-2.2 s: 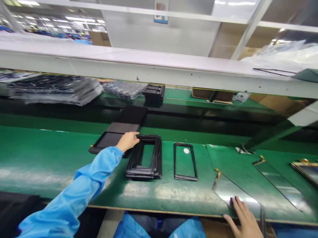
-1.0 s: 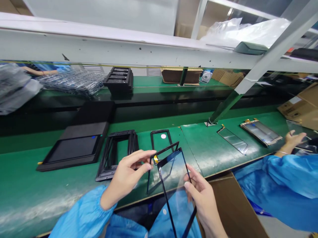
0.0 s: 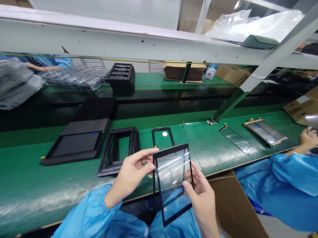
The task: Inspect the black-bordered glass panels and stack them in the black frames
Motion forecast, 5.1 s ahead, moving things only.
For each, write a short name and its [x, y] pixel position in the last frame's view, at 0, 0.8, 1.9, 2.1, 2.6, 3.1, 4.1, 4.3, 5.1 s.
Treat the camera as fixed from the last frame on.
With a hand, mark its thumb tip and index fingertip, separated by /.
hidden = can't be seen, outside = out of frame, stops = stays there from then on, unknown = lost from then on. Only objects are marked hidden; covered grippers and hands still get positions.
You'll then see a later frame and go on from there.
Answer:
black-bordered glass panel: [175, 183] [172, 181] [169, 193] [170, 192] [165, 178] [169, 181] [165, 186] [165, 187] [168, 190]
black plastic frame: [168, 178] [171, 181] [169, 194] [169, 193] [165, 179] [169, 181] [165, 186] [165, 188] [168, 191]
left hand: [157, 163]/[158, 150] [157, 161]/[157, 148] [153, 172]/[153, 161] [153, 170]/[155, 157] [150, 162]/[152, 151] [148, 165]/[145, 154] [161, 169]/[168, 170] [166, 173]/[174, 168] [161, 167]/[165, 164]
right hand: [185, 179]/[189, 164] [181, 178]/[188, 163] [188, 164]/[185, 162] [186, 164]/[183, 163] [194, 167]/[187, 174] [200, 166]/[193, 175] [194, 173]/[192, 170] [191, 172]/[188, 170] [191, 163]/[179, 164]

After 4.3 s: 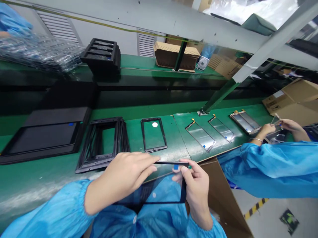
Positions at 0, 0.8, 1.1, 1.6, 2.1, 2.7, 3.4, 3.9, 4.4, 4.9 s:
black-bordered glass panel: [153, 182] [156, 186] [157, 188] [156, 192] [158, 178] [155, 181] [44, 103] [50, 112] [54, 111] [54, 111]
black plastic frame: [153, 183] [156, 186] [157, 188] [156, 192] [158, 178] [155, 182] [43, 104] [50, 113] [54, 112] [54, 112]
black-bordered glass panel: [200, 136] [200, 136] [200, 136] [200, 136] [200, 136] [200, 136] [200, 136] [200, 136] [198, 145] [193, 160]
left hand: [155, 167]/[163, 161] [150, 161]/[154, 157] [148, 163]/[152, 157] [147, 169]/[152, 158] [142, 161]/[142, 152] [155, 163]/[158, 163] [4, 100]/outside [42, 107]/[37, 106] [93, 124]/[92, 121] [92, 122]/[91, 117]
right hand: [180, 164]/[178, 161] [181, 155]/[168, 156] [182, 158]/[171, 162] [181, 161]/[171, 171] [197, 159]/[186, 153] [180, 167]/[178, 163] [169, 150]/[168, 147] [167, 152]/[165, 151] [188, 150]/[193, 147] [194, 168]/[190, 162]

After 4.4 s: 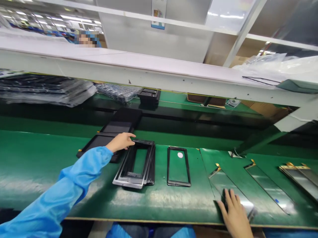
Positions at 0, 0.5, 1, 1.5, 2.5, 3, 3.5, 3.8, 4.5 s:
black-bordered glass panel: [231, 194] [225, 215] [199, 216] [180, 220] [177, 211] [176, 211] [176, 207] [173, 225] [175, 223]
black plastic frame: [135, 163] [135, 160] [161, 185] [167, 183] [174, 212] [175, 213] [175, 208] [173, 227] [174, 225]
left hand: [136, 142]/[135, 139] [137, 141]/[136, 136] [154, 166]/[158, 155] [156, 178]/[162, 168] [161, 184]/[163, 169] [161, 183]/[163, 168] [163, 183]/[164, 170] [163, 195]/[167, 183] [169, 213]/[181, 187]
right hand: [218, 197]/[224, 195] [227, 227]/[221, 215] [209, 209]/[216, 192] [188, 208]/[192, 189] [186, 209]/[195, 192] [186, 207]/[193, 191] [185, 208]/[194, 190] [200, 195]/[194, 189] [183, 199]/[182, 190]

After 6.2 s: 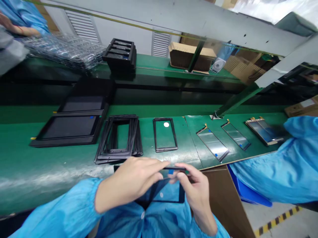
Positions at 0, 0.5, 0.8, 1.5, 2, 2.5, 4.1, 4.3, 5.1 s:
black-bordered glass panel: [150, 184] [163, 187] [163, 191] [166, 187] [165, 173] [155, 180] [92, 86] stops
black plastic frame: [150, 184] [162, 188] [162, 191] [165, 187] [165, 174] [155, 181] [92, 87] stops
black-bordered glass panel: [213, 143] [213, 143] [213, 143] [213, 143] [213, 143] [213, 143] hidden [207, 149] [188, 177]
black plastic frame: hidden hidden hidden hidden [117, 139] [117, 139] [113, 140] [113, 141] [154, 162]
left hand: [160, 171]/[170, 165] [161, 161]/[162, 154] [158, 163]/[160, 159] [161, 181]/[169, 167] [143, 158]/[144, 150] [151, 163]/[156, 161] [114, 119]/[112, 119] [118, 119]/[116, 118] [147, 146]/[150, 135]
right hand: [178, 171]/[174, 164] [193, 161]/[180, 161] [193, 164]/[180, 172] [178, 165]/[171, 169] [193, 166]/[191, 158] [179, 165]/[179, 161] unknown

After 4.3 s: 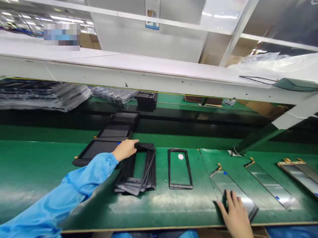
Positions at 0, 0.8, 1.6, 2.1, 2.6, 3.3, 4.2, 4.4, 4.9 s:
black-bordered glass panel: [233, 194] [212, 234] [188, 231] [188, 232] [187, 222] [185, 217] [181, 229] [181, 230] [183, 233]
black plastic frame: [136, 168] [174, 198] [181, 199] [180, 197] [181, 207] [184, 218] [182, 231] [183, 232] [185, 234]
left hand: [141, 146]/[140, 145] [167, 180]/[170, 167] [167, 186]/[174, 175] [166, 186]/[171, 174] [169, 190]/[172, 173] [171, 187]/[171, 171] [169, 198]/[170, 183] [168, 198]/[168, 184] [177, 214]/[186, 190]
right hand: [219, 205]/[224, 193] [225, 227]/[229, 206] [202, 221]/[204, 201] [201, 221]/[203, 201] [199, 220]/[205, 201] [195, 217]/[202, 198] [207, 198]/[203, 192] [206, 199]/[202, 195] [192, 205]/[187, 194]

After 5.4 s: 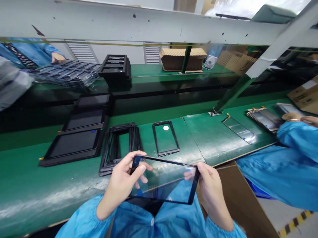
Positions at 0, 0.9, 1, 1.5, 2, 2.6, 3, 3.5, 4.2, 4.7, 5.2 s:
black-bordered glass panel: [164, 179] [159, 186] [158, 186] [159, 191] [159, 193] [167, 188] [167, 179] [165, 189] [154, 193] [144, 196] [78, 153]
black plastic frame: [164, 180] [159, 187] [159, 186] [159, 192] [159, 194] [167, 189] [167, 180] [165, 190] [154, 193] [144, 197] [78, 154]
left hand: [147, 162]/[144, 155] [163, 169]/[169, 165] [162, 169]/[169, 167] [158, 165]/[164, 157] [155, 165]/[159, 156] [161, 180]/[169, 165] [148, 164]/[149, 157] [164, 171]/[168, 166] [146, 176]/[149, 166] [134, 180]/[137, 168] [71, 168]/[80, 159]
right hand: [196, 161]/[189, 168] [186, 170]/[183, 166] [185, 171]/[181, 167] [187, 161]/[177, 161] [185, 163]/[176, 172] [181, 165]/[174, 167] [196, 166]/[193, 158] [188, 172]/[187, 169] [184, 171]/[184, 167] [172, 169]/[174, 163] [147, 157]/[150, 143]

